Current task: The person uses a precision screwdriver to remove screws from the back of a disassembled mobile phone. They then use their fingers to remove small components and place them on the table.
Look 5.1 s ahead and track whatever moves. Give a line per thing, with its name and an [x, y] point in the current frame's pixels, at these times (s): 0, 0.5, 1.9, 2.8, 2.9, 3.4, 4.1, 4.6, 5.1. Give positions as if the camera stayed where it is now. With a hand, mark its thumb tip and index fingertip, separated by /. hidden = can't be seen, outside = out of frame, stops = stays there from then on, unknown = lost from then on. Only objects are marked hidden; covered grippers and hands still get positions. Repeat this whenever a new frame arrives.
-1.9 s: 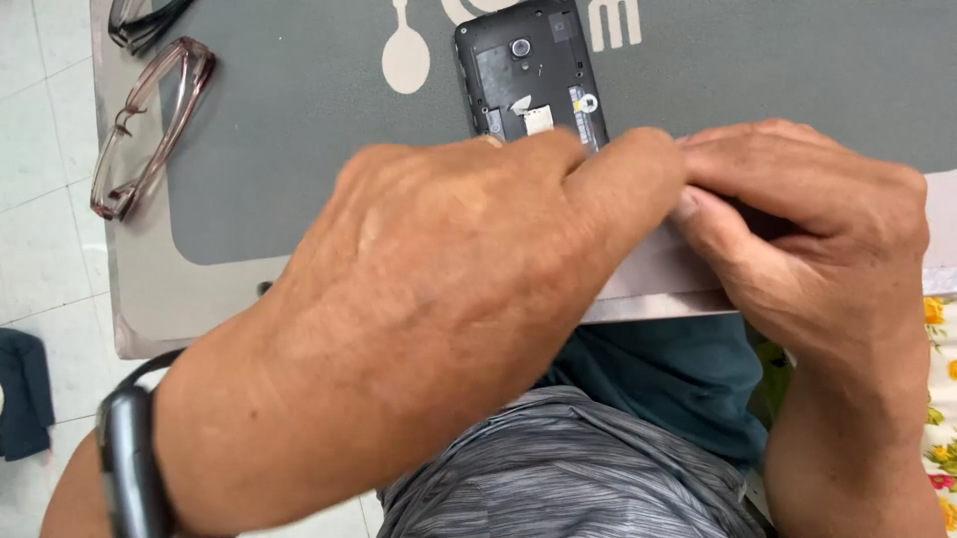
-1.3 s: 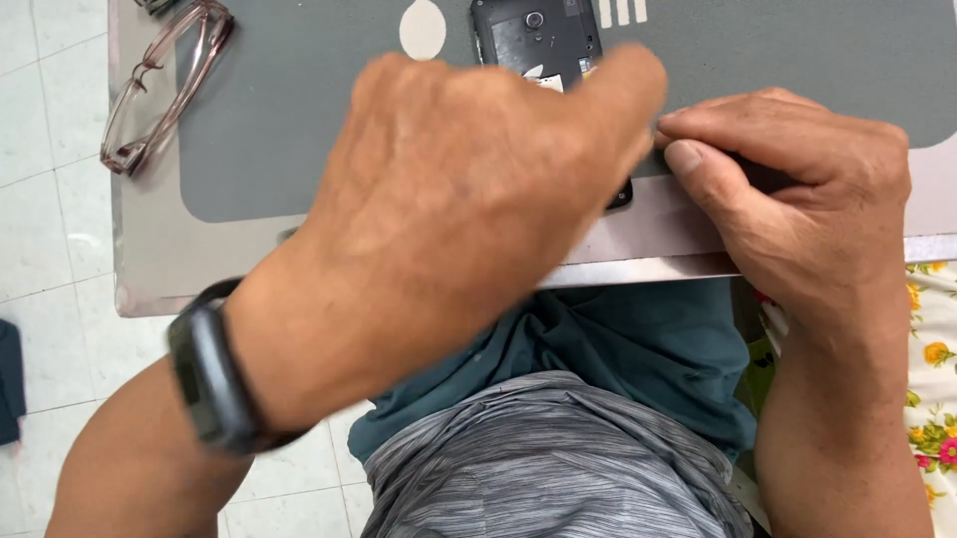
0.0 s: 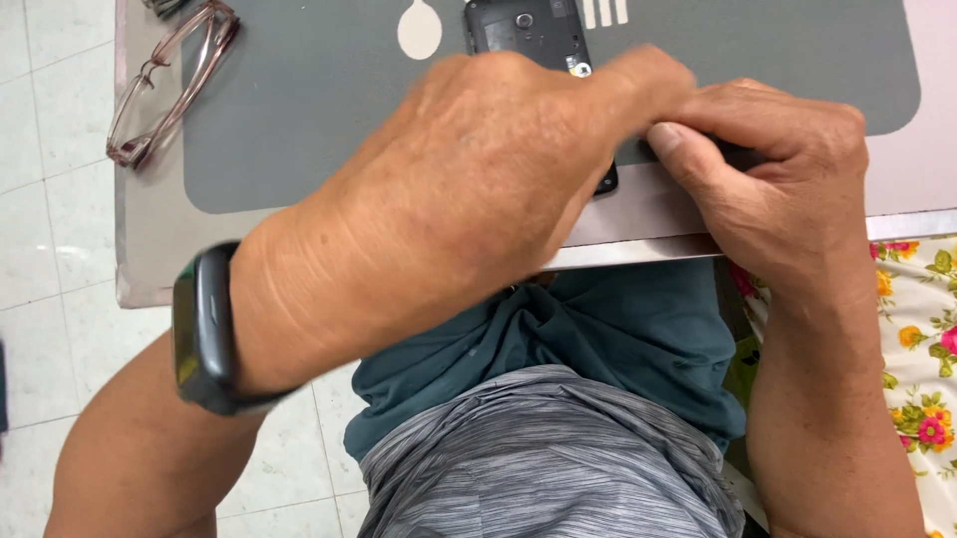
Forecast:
left hand: [567, 154]/[631, 127] [600, 146]/[629, 45] [551, 133]/[598, 108] [597, 110]/[584, 54] [588, 111]/[602, 43] [568, 177]/[656, 77] [553, 175]/[656, 55] [541, 147]/[624, 15] [566, 180]/[649, 31]

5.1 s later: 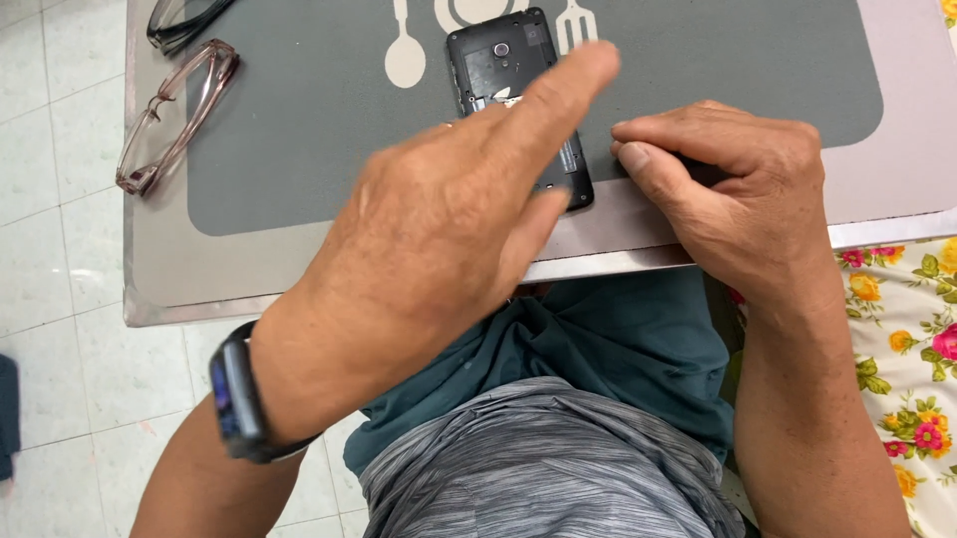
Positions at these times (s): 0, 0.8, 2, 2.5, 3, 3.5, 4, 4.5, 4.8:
left hand: [540, 199]/[599, 65] [530, 174]/[589, 104] [571, 181]/[596, 62] [534, 185]/[633, 95] [526, 173]/[590, 68] [535, 194]/[631, 78] [553, 165]/[594, 61] [569, 152]/[572, 77] [594, 134]/[519, 173]

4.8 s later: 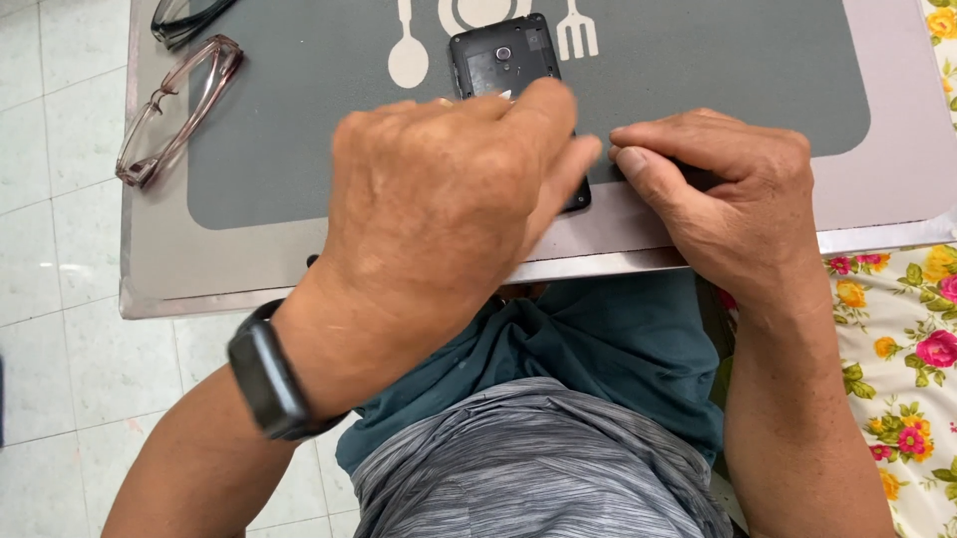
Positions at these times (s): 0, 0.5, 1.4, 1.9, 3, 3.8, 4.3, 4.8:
gold precision screwdriver: hidden hidden hidden hidden [687, 51] outside outside outside
tiny black screw: hidden hidden hidden outside outside outside outside [577, 53]
left hand: [588, 135]/[514, 171] [539, 174]/[568, 120] [526, 175]/[609, 83] [568, 181]/[622, 71] [441, 44]/[450, 50] [457, 111]/[446, 61] [453, 120]/[441, 71] [453, 111]/[444, 66]
right hand: [631, 147]/[614, 143] [627, 144]/[613, 143] [629, 142]/[615, 141] [599, 216]/[623, 152] [748, 27]/[696, 81] outside outside outside

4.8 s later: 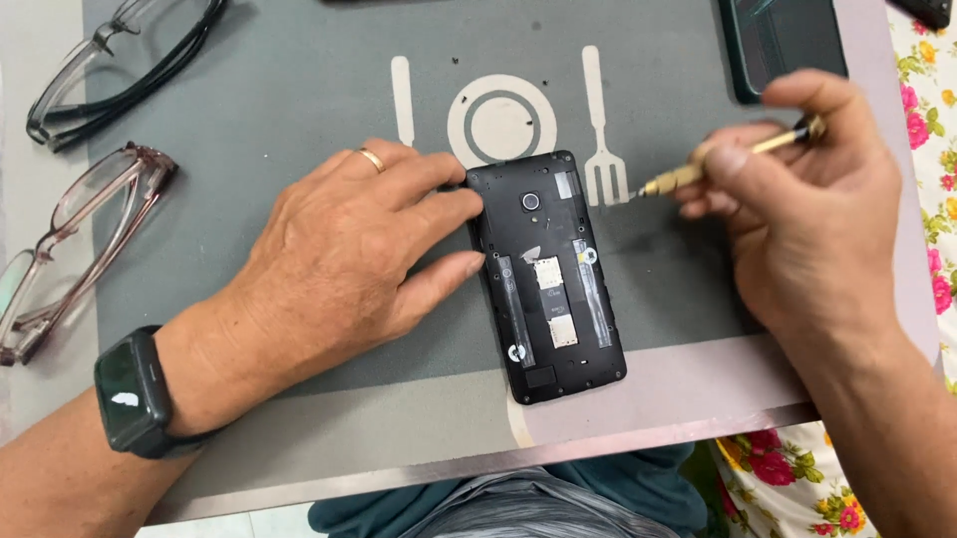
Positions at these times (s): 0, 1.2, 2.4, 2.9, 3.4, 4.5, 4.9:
gold precision screwdriver: [725, 160] [703, 181] [627, 191] [641, 192] [629, 189] [601, 206] [594, 218]
tiny black screw: [615, 202] [583, 227] hidden hidden hidden hidden hidden
left hand: [473, 258]/[465, 209] [478, 258]/[482, 196] [471, 264]/[478, 202] [469, 283]/[464, 217] [477, 282]/[475, 218] [477, 289]/[494, 230] [465, 317]/[493, 279]
right hand: [712, 154]/[768, 96] [685, 186]/[742, 112] [607, 200]/[600, 165] [584, 188]/[658, 191] [624, 169]/[568, 146] [629, 202]/[530, 148] [607, 204]/[522, 168]

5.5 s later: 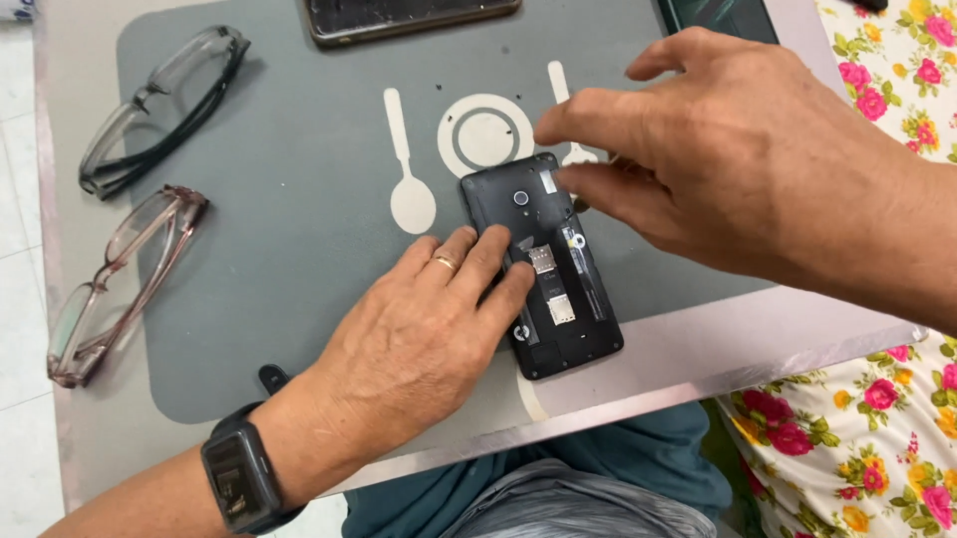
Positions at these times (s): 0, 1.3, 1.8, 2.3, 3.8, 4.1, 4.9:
gold precision screwdriver: [595, 187] [594, 146] [601, 151] [608, 156] [612, 171] stops
left hand: [488, 296]/[515, 265] [508, 382]/[523, 341] [488, 376]/[518, 329] [506, 382]/[537, 336] [499, 382]/[532, 336] [499, 377]/[532, 334] [514, 381]/[539, 331]
right hand: [570, 168]/[551, 139] [569, 149]/[621, 164] unknown

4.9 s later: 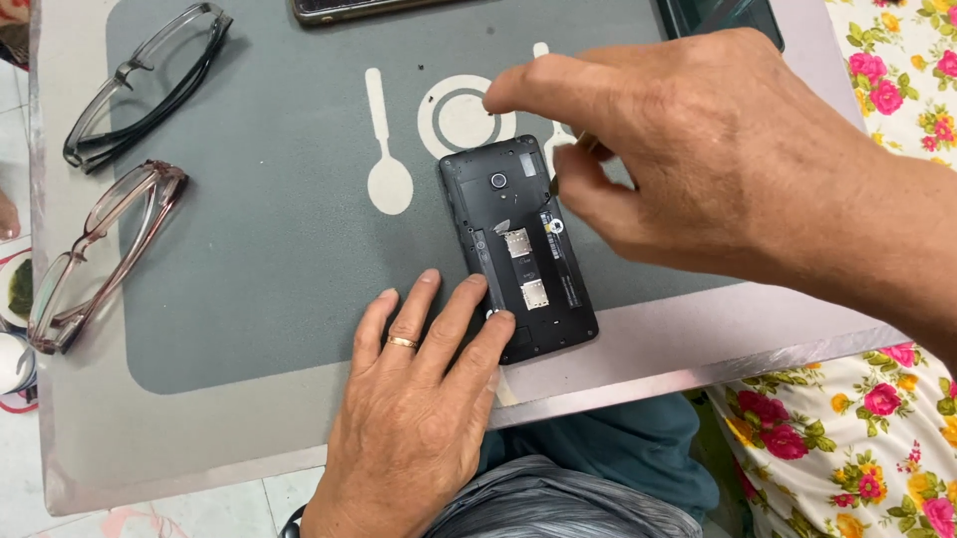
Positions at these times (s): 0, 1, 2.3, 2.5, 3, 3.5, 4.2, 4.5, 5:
left hand: [479, 365]/[505, 316] [530, 357]/[505, 306] stops
right hand: [577, 138]/[506, 106] [584, 143]/[502, 103] [555, 167]/[501, 105] [580, 155]/[495, 114] [555, 149]/[515, 122] [565, 130]/[515, 114] [549, 137]/[518, 120] [555, 136]/[513, 110] [595, 143]/[507, 101]

